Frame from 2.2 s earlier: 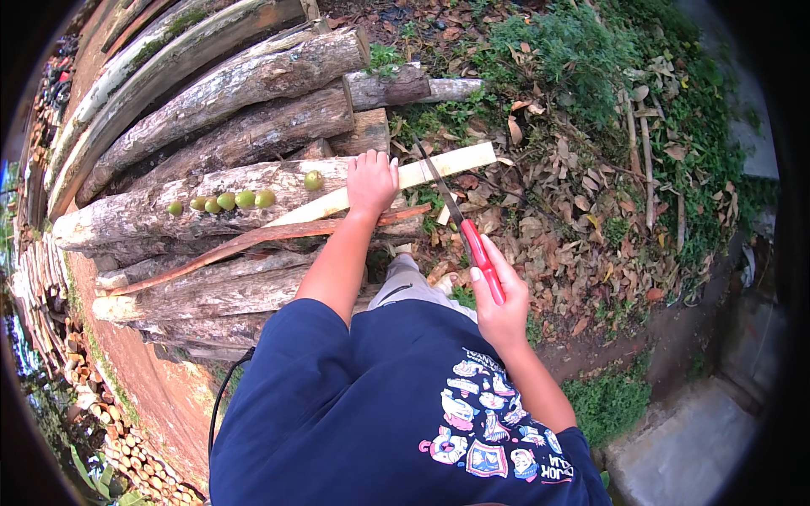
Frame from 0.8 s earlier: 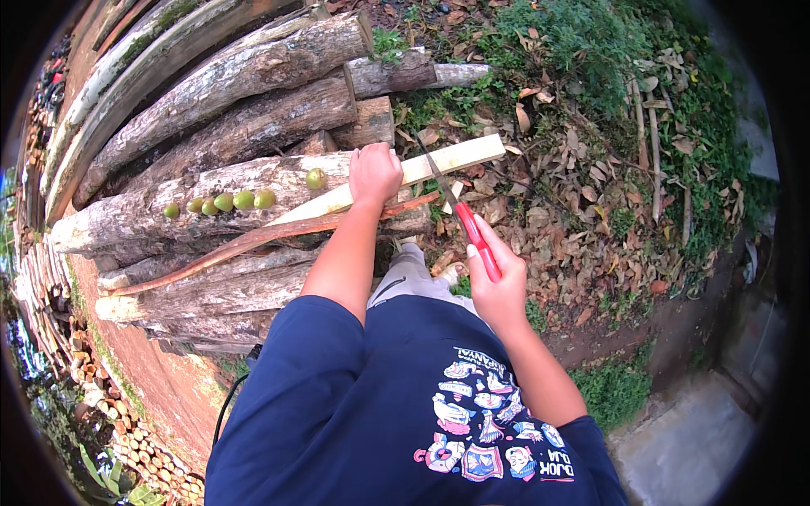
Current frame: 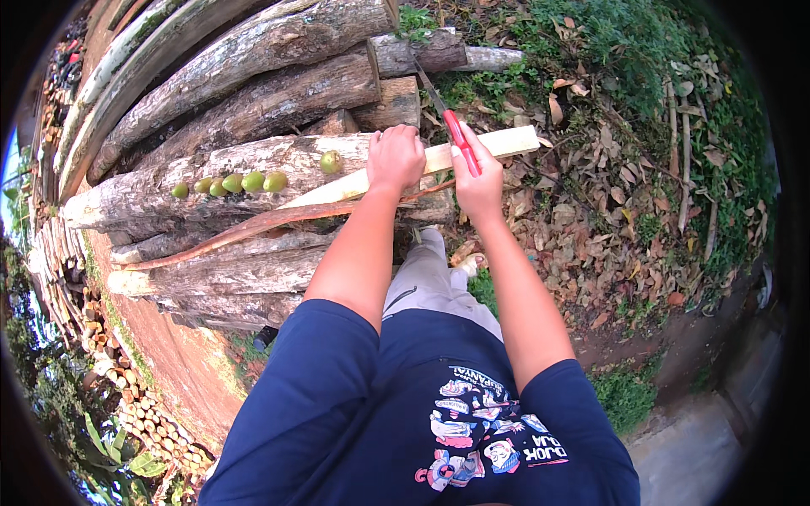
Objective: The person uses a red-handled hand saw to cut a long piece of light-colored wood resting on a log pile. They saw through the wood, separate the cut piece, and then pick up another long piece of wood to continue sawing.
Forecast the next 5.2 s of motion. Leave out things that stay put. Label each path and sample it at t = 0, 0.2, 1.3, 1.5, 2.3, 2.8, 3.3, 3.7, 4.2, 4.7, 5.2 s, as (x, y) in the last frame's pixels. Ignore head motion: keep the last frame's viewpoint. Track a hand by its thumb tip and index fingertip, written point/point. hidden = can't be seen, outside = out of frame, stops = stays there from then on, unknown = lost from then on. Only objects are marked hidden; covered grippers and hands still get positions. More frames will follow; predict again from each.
red-handled hand saw: (448, 116) (451, 156) (458, 126) (489, 233) (452, 127) (483, 248) (468, 179) (447, 114) (513, 267) (472, 160) (459, 124)
right hand: (456, 151)/(465, 124) (457, 208)/(469, 174) (466, 167)/(474, 140) (495, 280)/(507, 245) (455, 156)/(463, 133) (484, 292)/(497, 260) (474, 223)/(483, 190) (450, 145)/(459, 120) (515, 318)/(530, 282) (484, 194)/(488, 165) (468, 161)/(475, 136)

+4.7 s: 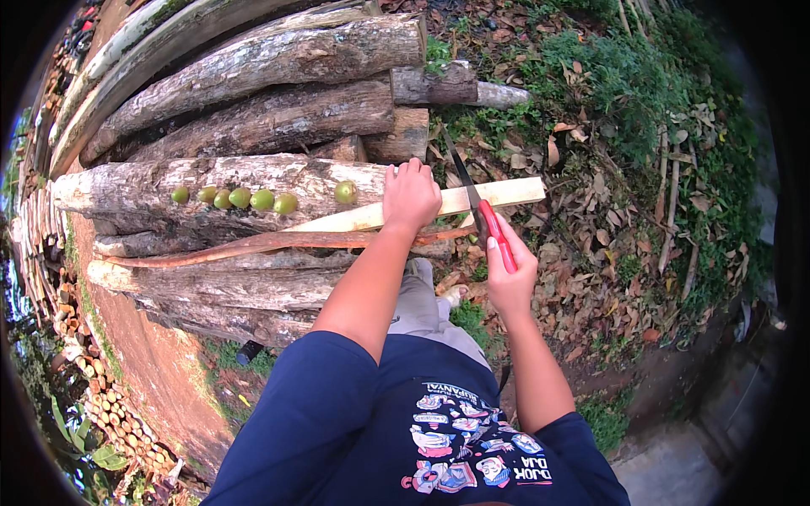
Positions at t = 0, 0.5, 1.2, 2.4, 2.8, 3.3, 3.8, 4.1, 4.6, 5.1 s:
red-handled hand saw: (482, 206) (473, 168) (502, 266) (503, 309) (488, 246) (462, 158) (581, 266) (579, 338) (579, 338) (569, 295)
long light-colored wood plank: (352, 219) (353, 214) (351, 215) (347, 214) (350, 222) (350, 218) (351, 214) (355, 206) (347, 216) (346, 270)
left hand: (430, 180)/(424, 173) (431, 179)/(425, 171) (426, 179)/(421, 172) (424, 175)/(420, 171) (429, 182)/(423, 178) (426, 178)/(423, 172) (444, 188)/(431, 168) (432, 206)/(444, 180) (427, 218)/(443, 187) (449, 273)/(465, 255)
right hand: (491, 241)/(496, 213) (477, 206)/(486, 182) (507, 310)/(519, 279) (501, 354)/(517, 322) (495, 289)/(506, 257) (464, 188)/(472, 167) (569, 321)/(590, 290) (562, 369)/(578, 351) (560, 377)/(584, 355) (549, 298)/(589, 260)

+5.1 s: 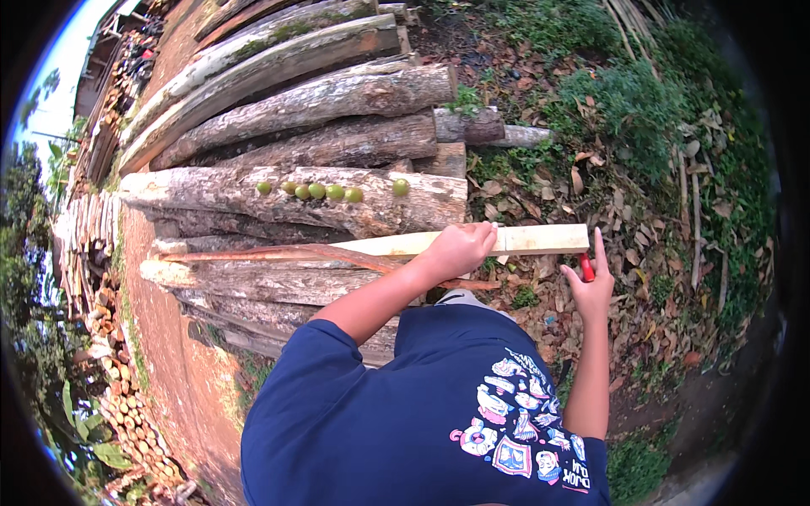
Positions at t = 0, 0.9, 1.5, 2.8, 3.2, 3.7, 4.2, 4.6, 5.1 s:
red-handled hand saw: (586, 267) hidden hidden hidden (574, 261) (560, 316) (536, 270) (504, 240) (500, 249)
long light-colored wood plank: (399, 244) (351, 270) (341, 284) (385, 226) (381, 226) (376, 224) (382, 225) stops
left hand: (481, 247)/(492, 229) (300, 257)/(285, 265) (299, 265)/(303, 274) (462, 227)/(468, 201) (458, 227)/(467, 195) (459, 223)/(467, 188) stops
right hand: (570, 273)/(597, 232) (590, 302)/(596, 270) (592, 311)/(591, 282) (548, 217)/(553, 202) (575, 256)/(588, 258) (564, 340)/(555, 347) (529, 319)/(527, 324) (501, 275)/(514, 258) (496, 286)/(513, 261)

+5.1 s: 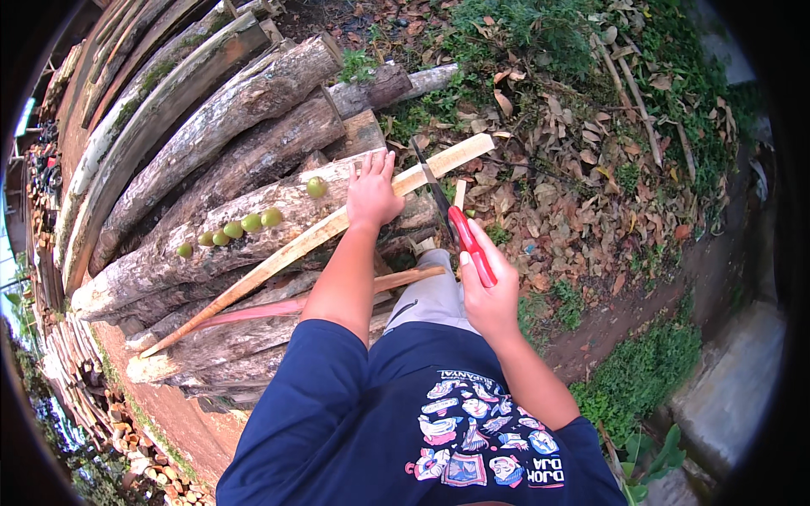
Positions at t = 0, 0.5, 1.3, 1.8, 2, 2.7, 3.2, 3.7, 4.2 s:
red-handled hand saw: (452, 213) (425, 151) (414, 140) (457, 220) (420, 142) (435, 176) (463, 222) (413, 141) (449, 197)
right hand: (465, 256)/(472, 221) (437, 176)/(440, 154) (424, 170)/(429, 148) (470, 259)/(476, 222) (428, 175)/(433, 151) (447, 207)/(452, 179) (475, 258)/(481, 223) (423, 167)/(428, 147) (461, 234)/(465, 202)

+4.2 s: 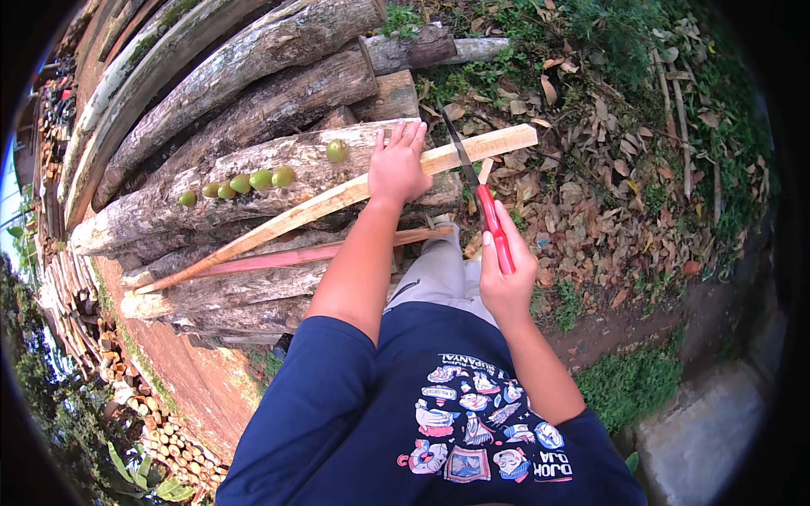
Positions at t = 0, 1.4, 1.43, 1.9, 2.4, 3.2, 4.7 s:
red-handled hand saw: (481, 191) (491, 226) (491, 224) (455, 124) (473, 176) (470, 162) (585, 259)
right hand: (486, 233)/(497, 200) (492, 270)/(507, 234) (496, 276)/(511, 239) (459, 165)/(469, 137) (481, 213)/(489, 183) (480, 202)/(490, 171) (581, 289)/(591, 270)

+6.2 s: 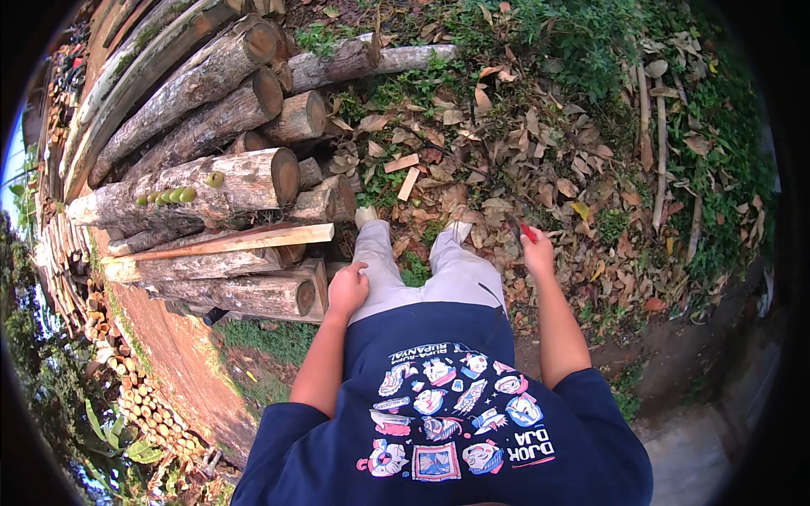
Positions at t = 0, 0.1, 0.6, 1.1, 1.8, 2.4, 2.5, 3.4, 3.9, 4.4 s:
red-handled hand saw: (525, 230) (527, 245) hidden hidden hidden (514, 346) (523, 318) (511, 232) (486, 231) (493, 234)
short wood block: (409, 183) (409, 183) (409, 183) (412, 176) (407, 162) (440, 179) (450, 187) (493, 178) (442, 195) (446, 203)
short wood block: (401, 163) (401, 163) (401, 163) (401, 163) (405, 166) (434, 183) (442, 188) (465, 210) (420, 222) (428, 234)
left hand: (363, 278)/(365, 265) (379, 281)/(381, 269) (410, 223)/(404, 217) (415, 187)/(401, 178) (401, 173)/(398, 160) (443, 180)/(434, 176) (450, 184)/(444, 180) (501, 236)/(476, 170) (428, 175)/(430, 144) (428, 181)/(437, 156)
right hand: (522, 238)/(529, 231) (522, 250)/(529, 244) (508, 365)/(510, 364) (442, 228)/(444, 226) (442, 225)/(443, 223) (511, 344)/(511, 338) (520, 320)/(521, 315) (471, 262)/(465, 209) (444, 259)/(439, 198) (451, 269)/(441, 207)

